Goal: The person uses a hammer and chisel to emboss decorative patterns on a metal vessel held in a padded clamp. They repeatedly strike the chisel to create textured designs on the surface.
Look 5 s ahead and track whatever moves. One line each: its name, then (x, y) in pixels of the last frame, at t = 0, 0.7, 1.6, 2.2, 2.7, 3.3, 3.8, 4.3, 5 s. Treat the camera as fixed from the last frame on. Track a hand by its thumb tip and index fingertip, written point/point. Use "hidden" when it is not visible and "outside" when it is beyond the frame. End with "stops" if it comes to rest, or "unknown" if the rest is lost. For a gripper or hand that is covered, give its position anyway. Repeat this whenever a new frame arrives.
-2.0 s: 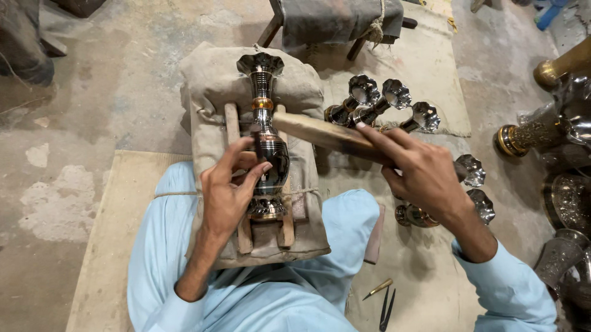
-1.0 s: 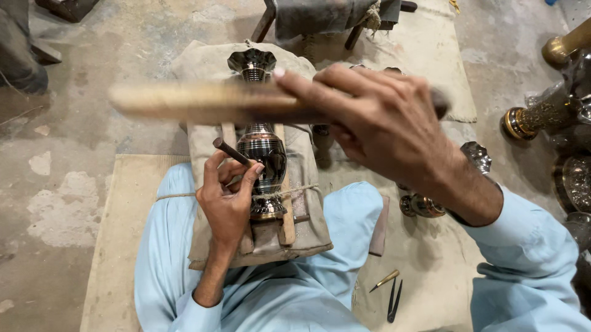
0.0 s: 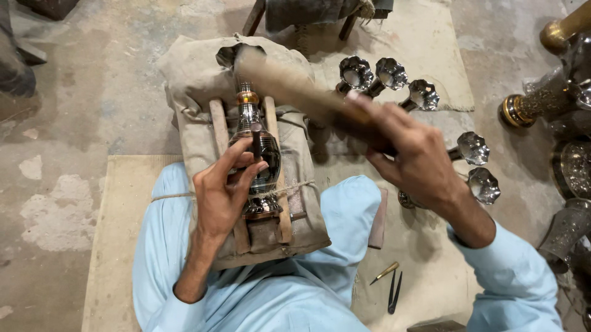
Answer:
long wooden mallet stick: (337, 111) (361, 133) (338, 143) (305, 88) (289, 98) (333, 108) (357, 139) (361, 153) (352, 135)
dark metal chisel: (258, 150) (274, 147) (225, 150) (225, 158) (230, 156) (241, 153) (261, 148) (269, 161) (260, 158)
left hand: (262, 165)/(249, 138) (266, 167)/(269, 136) (244, 163)/(219, 141) (243, 168)/(212, 149) (246, 166)/(223, 147) (251, 167)/(233, 144) (256, 166)/(257, 137) (257, 173)/(273, 147) (256, 170)/(258, 141)
right hand: (368, 143)/(352, 105) (374, 170)/(372, 131) (358, 160)/(334, 127) (295, 92)/(256, 76) (309, 106)/(257, 76) (343, 123)/(307, 81) (370, 152)/(346, 116) (379, 160)/(379, 128) (370, 139)/(358, 111)

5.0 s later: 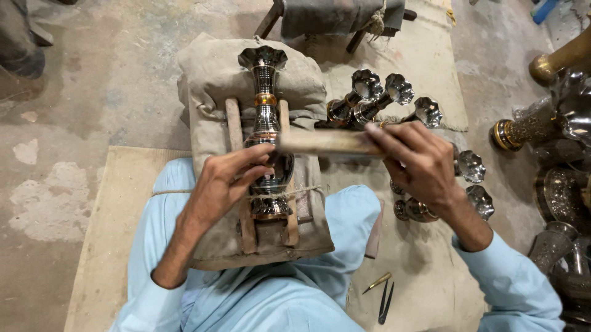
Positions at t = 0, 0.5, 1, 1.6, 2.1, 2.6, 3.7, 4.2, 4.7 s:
long wooden mallet stick: (365, 145) (355, 106) (339, 86) (295, 95) (309, 97) (331, 97) (339, 120) (354, 134) (358, 152)
dark metal chisel: (272, 160) (254, 155) (242, 152) (233, 159) (228, 158) (235, 151) (253, 156) (262, 151) (293, 157)
left hand: (267, 171)/(273, 142) (260, 167)/(249, 141) (253, 167)/(236, 145) (252, 170)/(227, 152) (250, 169)/(222, 151) (255, 166)/(233, 143) (260, 171)/(247, 145) (266, 169)/(260, 137) (275, 173)/(297, 145)
right hand: (380, 150)/(374, 122) (362, 114)/(335, 84) (337, 87)/(296, 72) (321, 92)/(276, 78) (323, 101)/(282, 78) (346, 101)/(305, 79) (368, 139)/(348, 106) (383, 159)/(366, 125) (379, 176)/(371, 142)

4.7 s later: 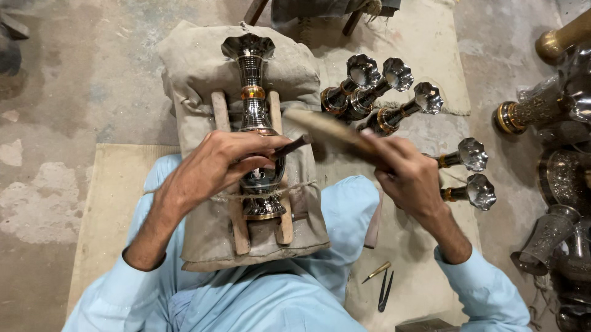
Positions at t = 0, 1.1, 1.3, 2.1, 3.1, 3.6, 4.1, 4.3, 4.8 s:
long wooden mallet stick: (356, 141) (357, 122) (361, 69) (327, 84) (344, 81) (328, 98) (355, 104) (361, 125) (359, 164)
dark metal chisel: (286, 149) (269, 145) (254, 140) (235, 143) (232, 145) (248, 142) (265, 143) (273, 144) (286, 157)
left hand: (269, 167)/(290, 137) (263, 162)/(266, 128) (258, 160)/(247, 127) (251, 161)/(228, 138) (250, 159)/(222, 137) (256, 160)/(240, 132) (264, 165)/(261, 131) (265, 165)/(270, 132) (268, 172)/(291, 147)
right hand: (378, 166)/(370, 131) (384, 127)/(379, 96) (380, 108)/(365, 70) (334, 96)/(288, 61) (348, 93)/(303, 61) (355, 116)/(324, 76) (378, 138)/(363, 98) (382, 147)/(374, 111) (374, 179)/(366, 145)

